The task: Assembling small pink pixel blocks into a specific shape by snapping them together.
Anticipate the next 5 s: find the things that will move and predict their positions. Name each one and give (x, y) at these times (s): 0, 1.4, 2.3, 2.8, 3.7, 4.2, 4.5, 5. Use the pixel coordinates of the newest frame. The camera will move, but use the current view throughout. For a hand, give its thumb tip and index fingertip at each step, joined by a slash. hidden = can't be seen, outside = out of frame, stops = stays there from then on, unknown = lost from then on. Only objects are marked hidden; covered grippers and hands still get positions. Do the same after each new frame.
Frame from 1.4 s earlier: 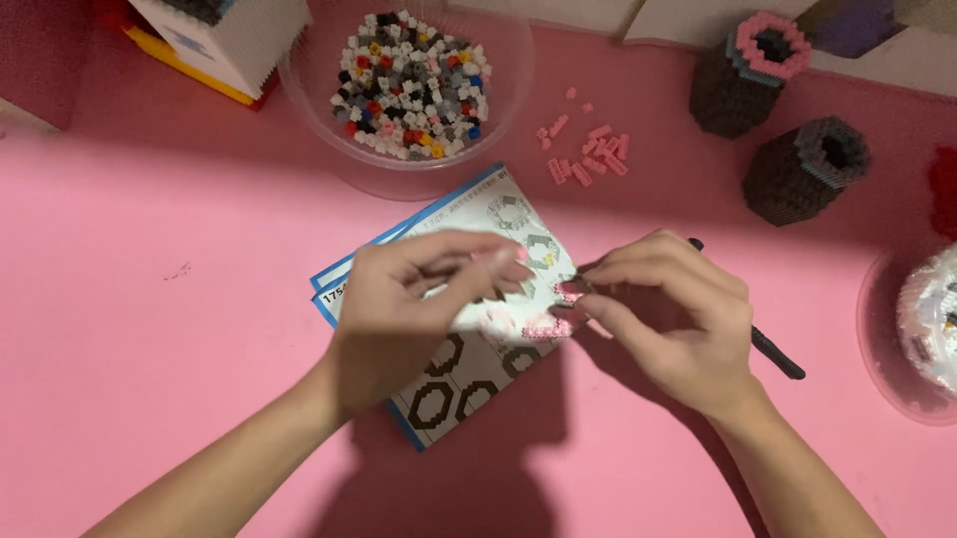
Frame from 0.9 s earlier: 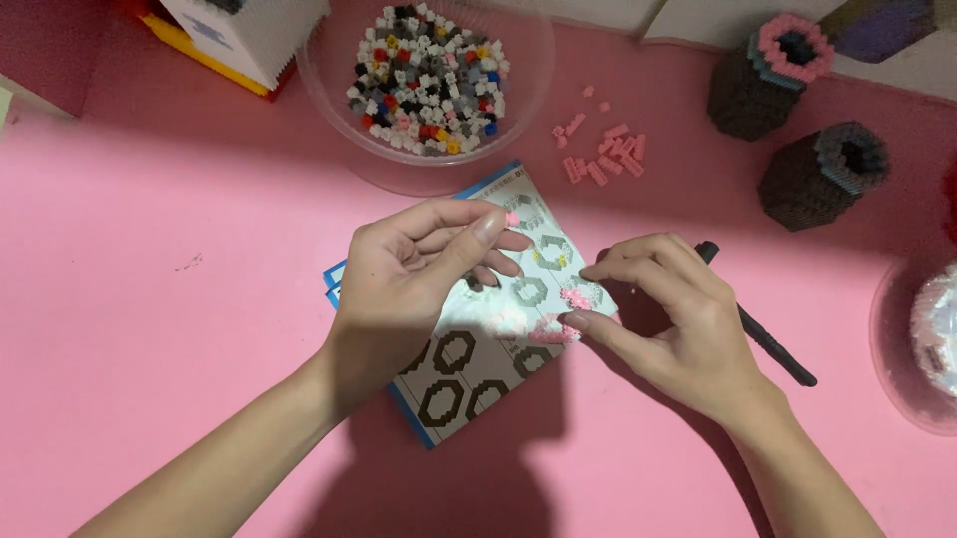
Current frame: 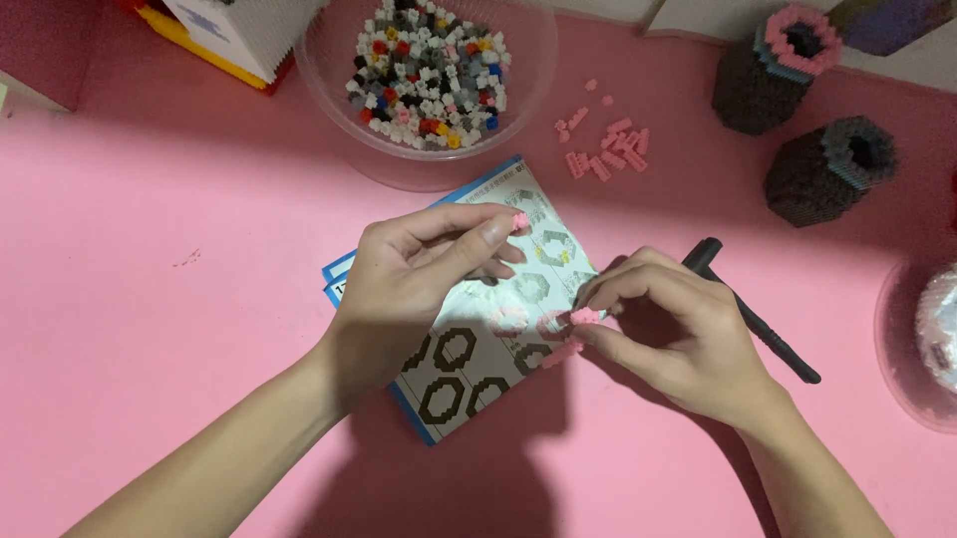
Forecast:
U-shaped pink block assembly: (577, 332) (572, 327) (571, 328) (570, 329) (576, 318) (582, 291) (570, 305) (559, 309)
small pink block: (520, 223) (560, 293) (566, 298) (565, 301) (564, 298) hidden hidden hidden
left hand: (503, 228)/(525, 223) (555, 297)/(555, 333) (556, 299)/(519, 349) (554, 304)/(545, 350) (557, 299)/(532, 344) (471, 189)/(497, 220) (451, 176)/(478, 210) (459, 187)/(488, 223)
right hand: (576, 326)/(587, 317) (575, 316)/(578, 308) (573, 318)/(580, 309) (569, 318)/(577, 313) (567, 311)/(574, 303) (599, 286)/(608, 264) (580, 290)/(575, 272) (566, 292)/(573, 280)

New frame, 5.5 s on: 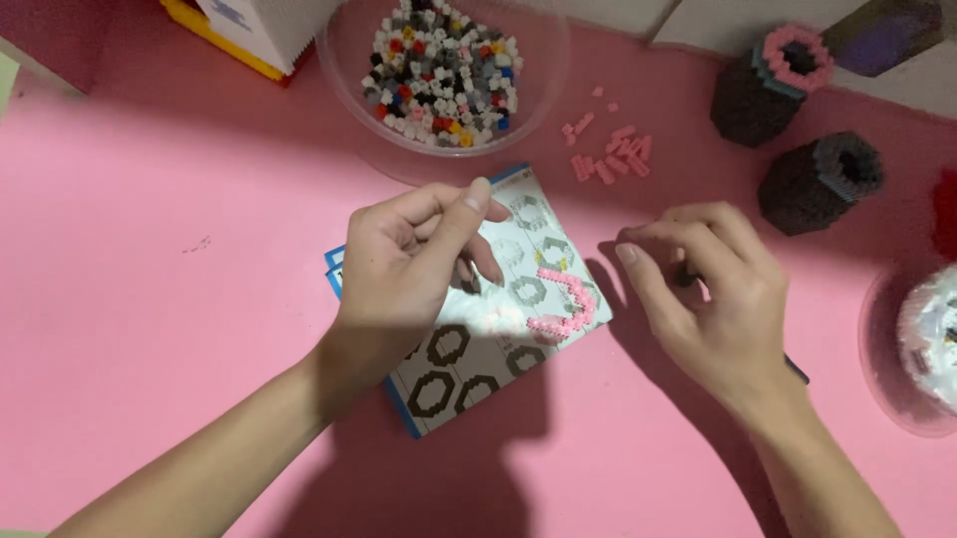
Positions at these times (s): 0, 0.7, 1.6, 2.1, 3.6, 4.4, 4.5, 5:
short pink block: (619, 133) hidden hidden (628, 143) (540, 241) (532, 225) (532, 221) (534, 236)
left hand: (484, 189)/(507, 225) (493, 201)/(513, 238) (497, 207)/(517, 245) (498, 210)/(518, 246) (531, 234)/(555, 228) (521, 235)/(531, 222) (521, 233)/(531, 218) (533, 252)/(541, 232)
right hand: (624, 241)/(628, 236) (624, 107)/(614, 90) (652, 160)/(642, 149) (633, 151)/(631, 142) (551, 240)/(548, 218) (639, 119)/(642, 119) (625, 100)/(630, 107) (630, 122)/(628, 117)

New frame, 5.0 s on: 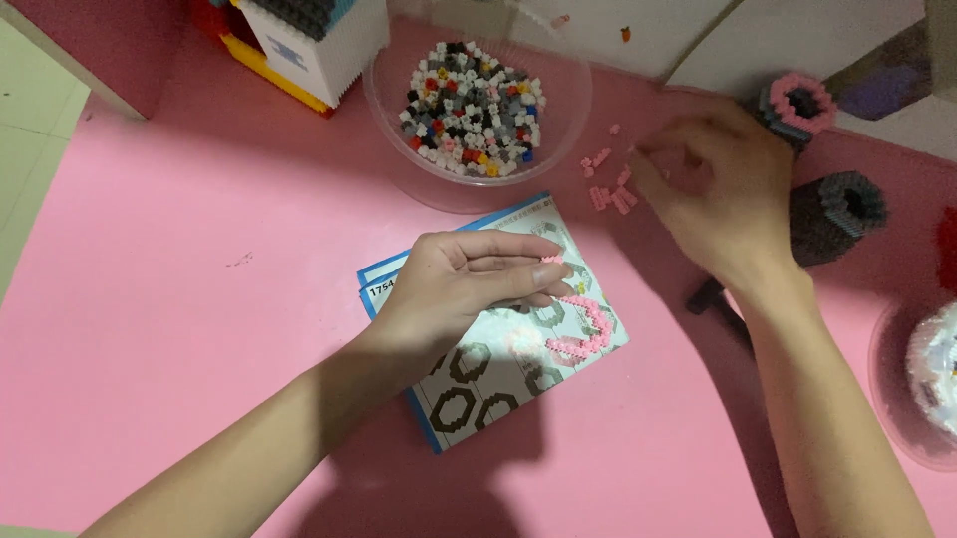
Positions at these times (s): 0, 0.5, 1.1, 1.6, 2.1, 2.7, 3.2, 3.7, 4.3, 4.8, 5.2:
short pink block: (553, 260) (563, 284) (566, 283) (576, 285) (646, 256) (627, 272) (598, 297) (594, 319) (579, 309) stops
tiny pink block: (630, 149) (553, 308) hidden hidden hidden hidden hidden (583, 315) (572, 310) (575, 310) (570, 299)
left hand: (550, 275)/(556, 258) (550, 257)/(576, 273) (547, 257)/(570, 274) (561, 285)/(561, 254) (517, 399)/(507, 392) (556, 321)/(562, 307) (554, 290)/(564, 276) (575, 315)/(581, 270) (568, 303)/(564, 282) (571, 306)/(570, 290) (569, 293)/(584, 290)
right hand: (640, 159)/(638, 155) (556, 314)/(571, 302) (571, 286)/(579, 263) (583, 285)/(585, 277) (648, 256)/(646, 245) (636, 277)/(626, 263) (594, 316)/(593, 286) (577, 331)/(598, 305) (577, 316)/(581, 291) (573, 314)/(581, 297) (573, 309)/(581, 294)

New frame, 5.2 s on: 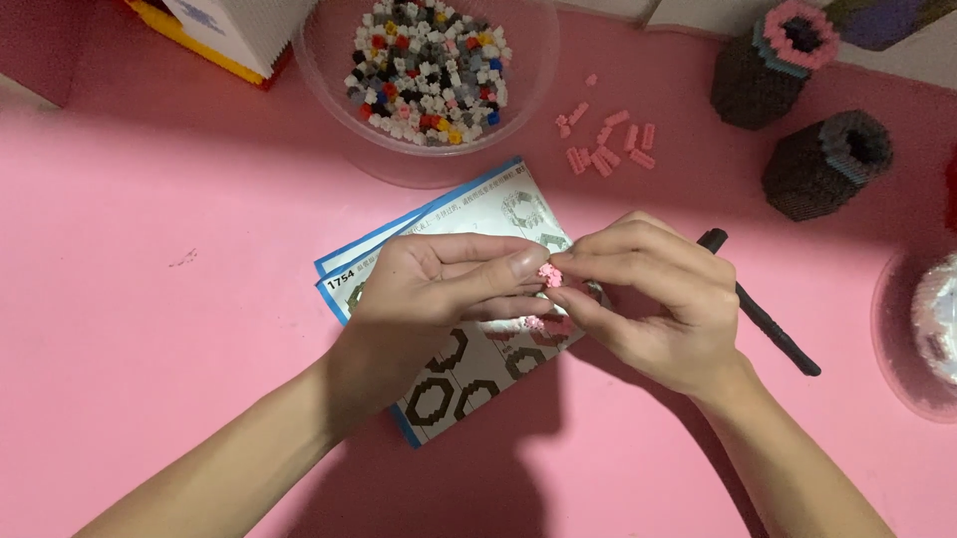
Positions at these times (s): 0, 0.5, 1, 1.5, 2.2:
left hand: (540, 266)/(561, 259) (539, 269)/(548, 256) (539, 274)/(552, 259) (535, 275)/(540, 225) (523, 269)/(513, 215)
right hand: (549, 282)/(555, 266) (564, 285)/(567, 263) (563, 288)/(567, 270) (554, 294)/(557, 271) (542, 302)/(553, 283)

